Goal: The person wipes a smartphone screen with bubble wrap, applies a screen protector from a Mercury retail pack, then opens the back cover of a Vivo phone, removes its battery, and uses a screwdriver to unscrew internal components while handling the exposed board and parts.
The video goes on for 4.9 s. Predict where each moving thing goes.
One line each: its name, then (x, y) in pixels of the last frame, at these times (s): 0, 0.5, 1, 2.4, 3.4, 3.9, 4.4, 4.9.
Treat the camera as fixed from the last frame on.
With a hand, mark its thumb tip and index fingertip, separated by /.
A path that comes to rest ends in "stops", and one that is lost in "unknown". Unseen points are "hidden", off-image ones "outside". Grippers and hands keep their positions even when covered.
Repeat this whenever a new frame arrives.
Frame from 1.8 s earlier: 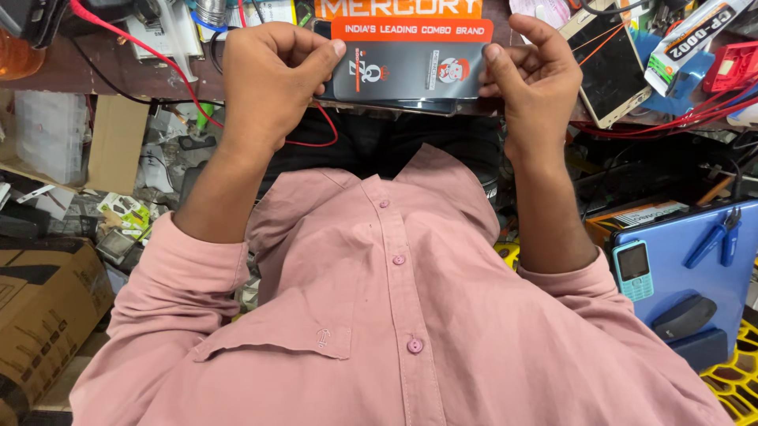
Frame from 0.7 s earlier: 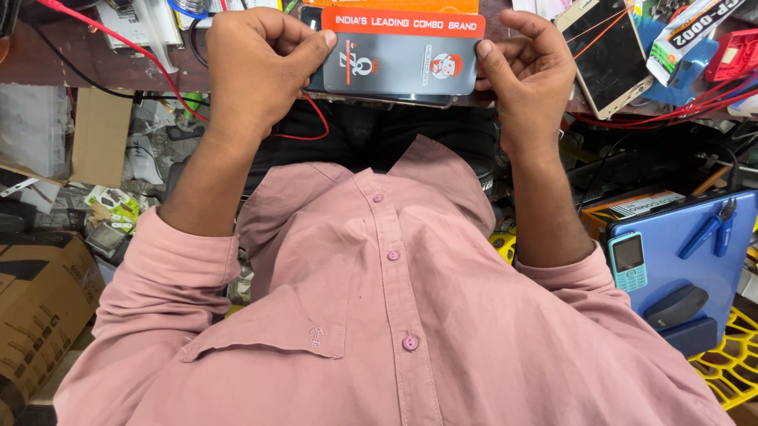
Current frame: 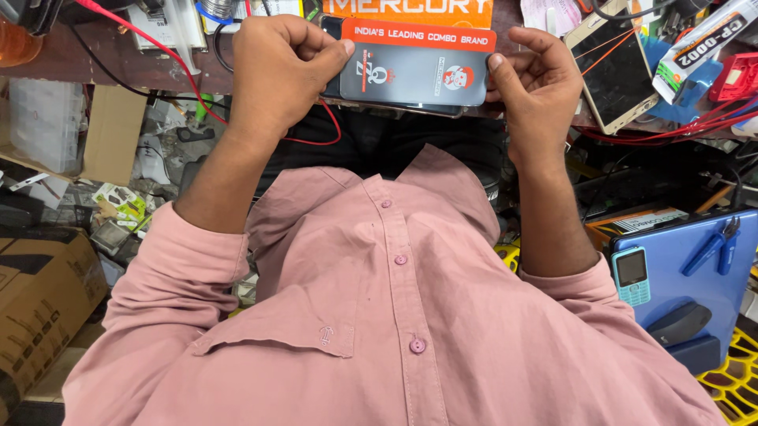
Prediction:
phone display panel with printed film and yellow back: (416, 63) (414, 64) (415, 63) (421, 71) (409, 81) (403, 87) (402, 82) (399, 70)
left hand: (346, 44)/(335, 52) (347, 47)/(333, 54) (346, 46)/(333, 53) (352, 46)/(332, 44) (403, 114)/(389, 20) (400, 124)/(382, 28) (395, 142)/(373, 31) (378, 131)/(376, 74)
right hand: (495, 60)/(512, 33) (494, 60)/(511, 33) (494, 59)/(511, 33) (506, 67)/(525, 43) (401, 114)/(401, 80) (387, 133)/(396, 77) (391, 152)/(415, 85) (399, 140)/(439, 73)

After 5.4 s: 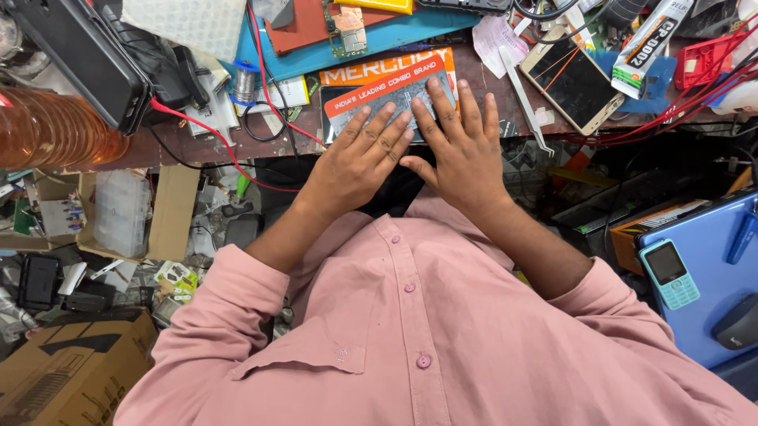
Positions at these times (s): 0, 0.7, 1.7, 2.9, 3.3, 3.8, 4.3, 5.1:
phone display panel with printed film and yellow back: (388, 101) (385, 122) (440, 149) (470, 116) (451, 145) (424, 158) (407, 166) (401, 176)
bubble wrap sleeve: (186, 21) (186, 21) (186, 21) (300, 152) (301, 182) (301, 208) (310, 215) (316, 221)
left hand: (389, 162)/(404, 132) (347, 148)/(362, 120) (334, 139)/(334, 128) (306, 171)/(269, 92) (325, 210)/(299, 122) (349, 223)/(339, 135) (361, 230)/(349, 146) (375, 231)/(378, 154)
right hand: (401, 159)/(416, 100) (414, 147)/(408, 124) (467, 160)/(461, 145) (503, 142)/(492, 124) (491, 152)/(480, 138) (466, 155)/(455, 140) (436, 161)/(424, 148) (405, 181)/(400, 162)

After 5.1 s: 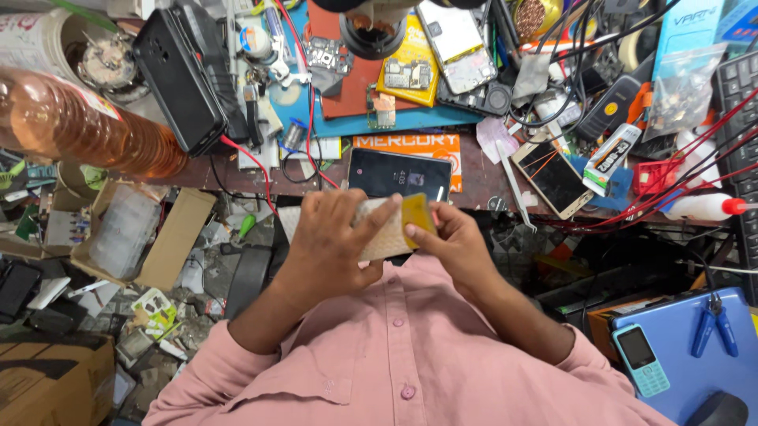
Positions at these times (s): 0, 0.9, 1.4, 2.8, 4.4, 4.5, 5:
phone display panel with printed film and yellow back: (409, 222) (395, 198) (385, 210) hidden hidden hidden hidden
bubble wrap sleeve: (349, 231) (377, 203) (377, 210) (412, 221) hidden hidden hidden
left hand: (382, 263)/(397, 196) (342, 215)/(346, 197) (347, 219)/(362, 189) (370, 200)/(433, 213) (378, 256)/(376, 261) (379, 256)/(374, 261) (377, 268)/(366, 274)
right hand: (412, 226)/(408, 211) (463, 185)/(450, 166) (437, 196)/(434, 173) (453, 221)/(447, 185) outside outside unknown

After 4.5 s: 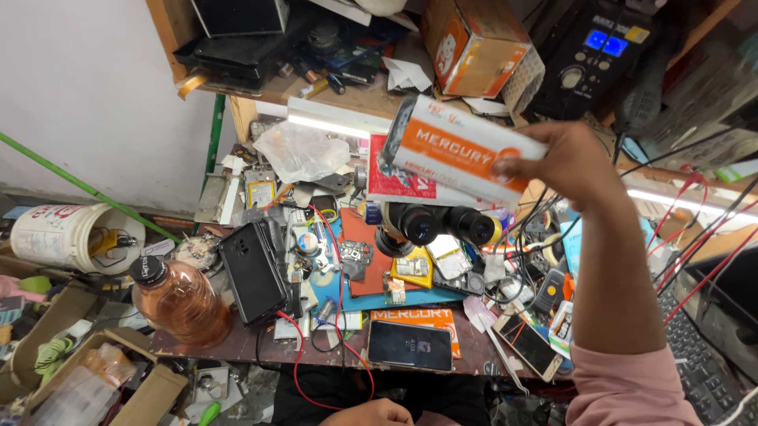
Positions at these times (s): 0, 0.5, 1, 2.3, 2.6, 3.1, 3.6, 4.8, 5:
white and orange Mercury box: (462, 151) (605, 96) hidden (554, 114) hidden hidden hidden hidden hidden
red and white Vigold box: (409, 178) (409, 178) (409, 178) (664, 157) (558, 144) hidden hidden hidden hidden
black smartphone: (410, 346) (410, 346) (410, 346) (410, 346) (410, 346) (410, 346) (410, 346) (445, 358) (447, 359)
left hand: outside outside outside outside outside outside outside (447, 369)/(437, 339) (453, 383)/(444, 339)
right hand: (501, 170)/(504, 138) (628, 76)/(633, 71) unknown

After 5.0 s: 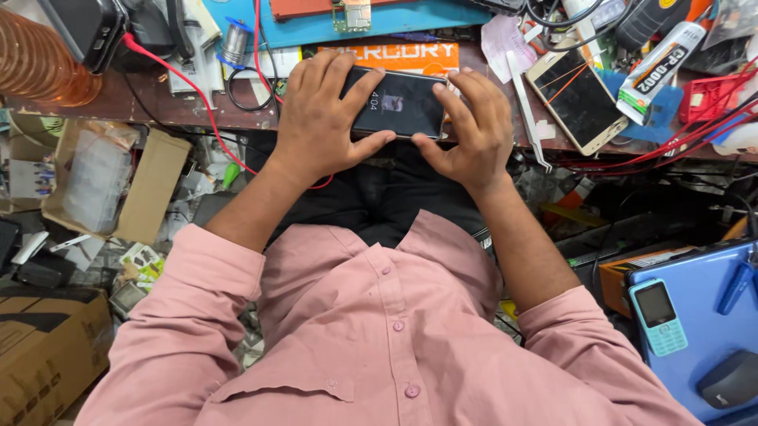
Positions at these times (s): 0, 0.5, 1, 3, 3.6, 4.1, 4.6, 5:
black smartphone: (393, 104) (387, 101) (382, 98) (366, 101) stops
yellow Meetoo pouch: outside outside outside outside outside outside (390, 180) (376, 184)
opened phone frame with white battery: outside outside outside outside hidden hidden (376, 109) (359, 172)
left hand: (393, 138)/(379, 69) (384, 132)/(367, 63) (375, 124)/(359, 53) (343, 124)/(324, 53) (341, 124)/(319, 53) (342, 123)/(317, 50) (368, 171)/(398, 111) (376, 243)/(398, 150)
right hand: (409, 132)/(438, 86) (392, 135)/(415, 75) (390, 118)/(415, 60) outside unknown

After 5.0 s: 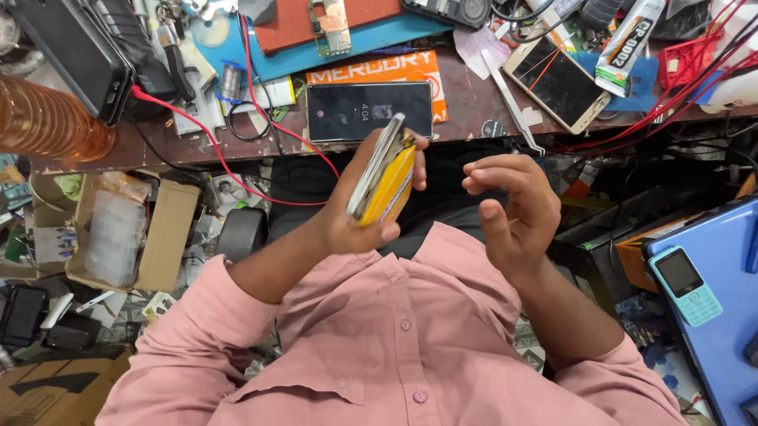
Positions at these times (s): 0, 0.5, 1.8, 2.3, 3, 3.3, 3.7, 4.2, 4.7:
yellow Meetoo pouch: (390, 187) (322, 166) (292, 126) (303, 93) (299, 100) (297, 99) (297, 104) (310, 105) (285, 116)
opened phone frame with white battery: (374, 166) (412, 246) (417, 119) (456, 56) (424, 2) (390, 24) (384, 34) (421, 9) (390, 82)
left hand: (402, 226)/(410, 136) (406, 187)/(394, 199) (326, 146)/(341, 70) (332, 121)/(300, 50) (336, 118)/(320, 60) (338, 139)/(343, 61) (337, 145)/(344, 73) (365, 162)/(356, 66) (317, 41)/(417, 29)
right hand: (481, 199)/(475, 173) (426, 231)/(413, 219) (468, 109)/(458, 110) (514, 64)/(501, 61) (453, 37)/outside (409, 76)/(419, 2) (400, 71)/outside (441, 24)/outside (416, 89)/(419, 69)

